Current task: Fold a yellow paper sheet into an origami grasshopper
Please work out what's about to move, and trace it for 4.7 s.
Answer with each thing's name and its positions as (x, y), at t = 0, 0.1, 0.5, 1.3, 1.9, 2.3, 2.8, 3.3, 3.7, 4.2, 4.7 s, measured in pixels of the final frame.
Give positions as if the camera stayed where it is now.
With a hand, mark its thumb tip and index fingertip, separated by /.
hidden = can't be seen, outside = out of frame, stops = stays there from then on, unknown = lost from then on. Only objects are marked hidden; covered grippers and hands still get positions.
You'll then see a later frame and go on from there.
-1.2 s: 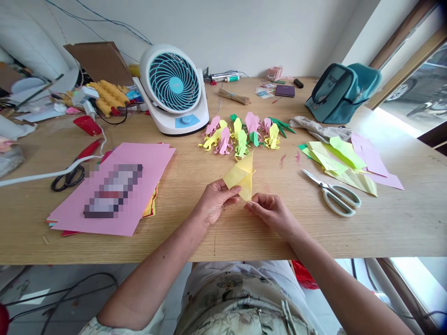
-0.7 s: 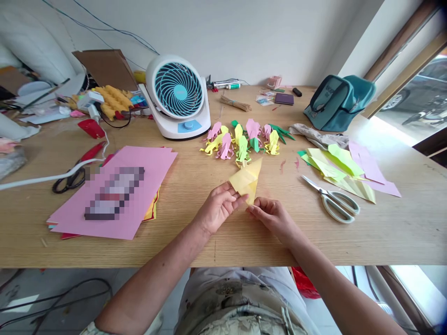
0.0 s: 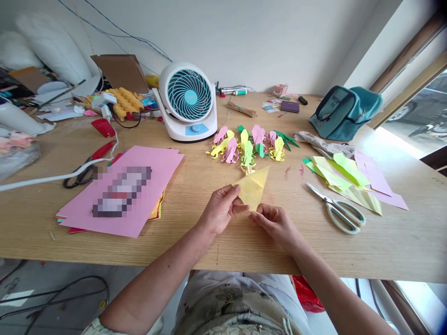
folded yellow paper: (253, 186) (253, 187) (258, 188) (248, 186) (259, 192) (266, 198) (270, 200) (274, 202) (272, 200) (271, 200) (269, 199)
left hand: (245, 186)/(244, 190) (245, 186)/(244, 189) (247, 189)/(249, 192) (234, 184)/(234, 184) (247, 190)/(247, 190) (257, 197)/(260, 200) (258, 199)/(264, 200) (258, 203)/(266, 199) (258, 203)/(265, 200) (258, 203)/(264, 201) (256, 202)/(261, 201)
right hand: (250, 214)/(258, 225) (251, 213)/(258, 225) (251, 213)/(257, 225) (248, 214)/(257, 224) (266, 198)/(257, 199) (269, 198)/(264, 196) (270, 201)/(272, 199) (271, 201)/(272, 202) (274, 199)/(272, 200) (276, 197)/(275, 198) (282, 194)/(281, 196)

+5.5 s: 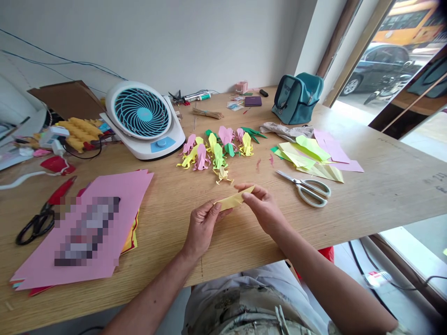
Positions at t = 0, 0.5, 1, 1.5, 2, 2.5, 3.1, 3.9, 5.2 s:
folded yellow paper: (234, 199) (231, 197) (234, 203) (231, 212) (230, 209) (228, 214) (233, 210) (238, 219) (236, 223)
left hand: (222, 205)/(228, 204) (218, 202)/(219, 210) (224, 204)/(230, 204) (225, 206)/(228, 207) (223, 204)/(226, 209) (223, 204)/(223, 213) (222, 205)/(222, 209) (227, 210)/(228, 216) (226, 208)/(225, 215)
right hand: (245, 191)/(240, 187) (267, 175)/(258, 174) (233, 202)/(231, 199) (230, 209)/(226, 205) (231, 206)/(228, 204) (227, 212)/(232, 214) (233, 205)/(242, 210) (237, 198)/(244, 204) (237, 197)/(238, 208)

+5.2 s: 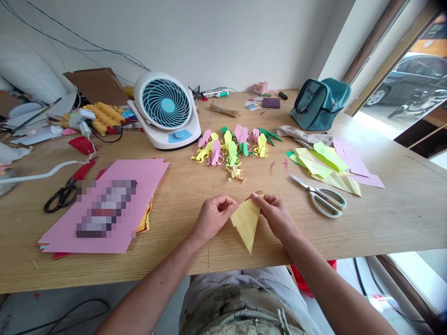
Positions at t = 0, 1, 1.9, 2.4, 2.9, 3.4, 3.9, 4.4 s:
folded yellow paper: (247, 221) (246, 203) (249, 198) (247, 201) (250, 201) (253, 222) (247, 232) (252, 240)
left hand: (238, 204)/(235, 211) (244, 208)/(239, 211) (229, 196)/(231, 204) (230, 197)/(227, 204) (228, 196)/(225, 202) (231, 207)/(228, 215) (230, 211)/(227, 218) (247, 239)/(251, 228)
right hand: (251, 195)/(250, 206) (250, 198)/(253, 202) (258, 193)/(257, 198) (254, 197)/(255, 205) (259, 198)/(257, 201) (259, 215)/(251, 207) (254, 232)/(246, 225) (261, 228)/(256, 234)

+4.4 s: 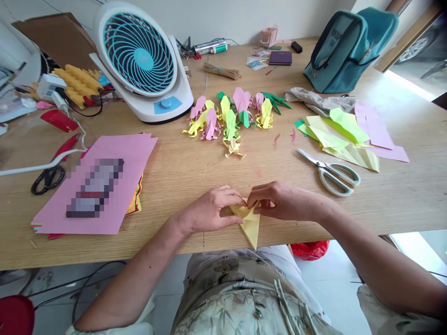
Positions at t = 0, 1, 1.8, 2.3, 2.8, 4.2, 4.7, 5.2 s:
folded yellow paper: (249, 221) (253, 222) (253, 218) (253, 216) (252, 220) (249, 214) stops
left hand: (243, 220)/(248, 209) (246, 215)/(249, 210) (249, 216)/(247, 207) (247, 206)/(247, 204) (244, 208)/(243, 207) (227, 198)/(227, 202) (226, 197)/(226, 199) (222, 195)/(224, 198)
right hand: (259, 209)/(253, 215) (259, 213)/(256, 216) (270, 208)/(266, 210) (265, 203)/(269, 207) (257, 211)/(263, 212) (258, 205)/(271, 214) (261, 200)/(263, 203) (261, 201)/(262, 203)

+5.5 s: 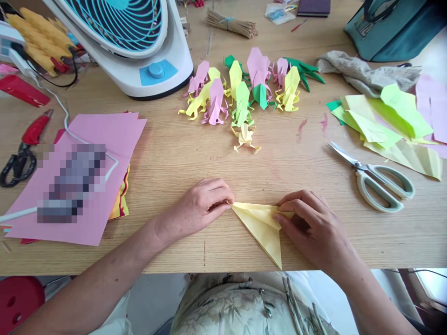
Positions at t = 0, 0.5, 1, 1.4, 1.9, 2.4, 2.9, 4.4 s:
left hand: (231, 202)/(233, 208) (232, 202)/(231, 206) (232, 199)/(229, 205) (231, 198)/(230, 204) (234, 199)/(231, 204) (230, 198)/(229, 204) (221, 212)/(236, 208) (228, 231)/(240, 214)
right hand: (280, 214)/(280, 218) (280, 212)/(281, 217) (280, 212)/(281, 216) (280, 210)/(281, 215) (280, 208)/(282, 212) (277, 224)/(264, 214) (278, 226)/(258, 210) (277, 226)/(258, 208)

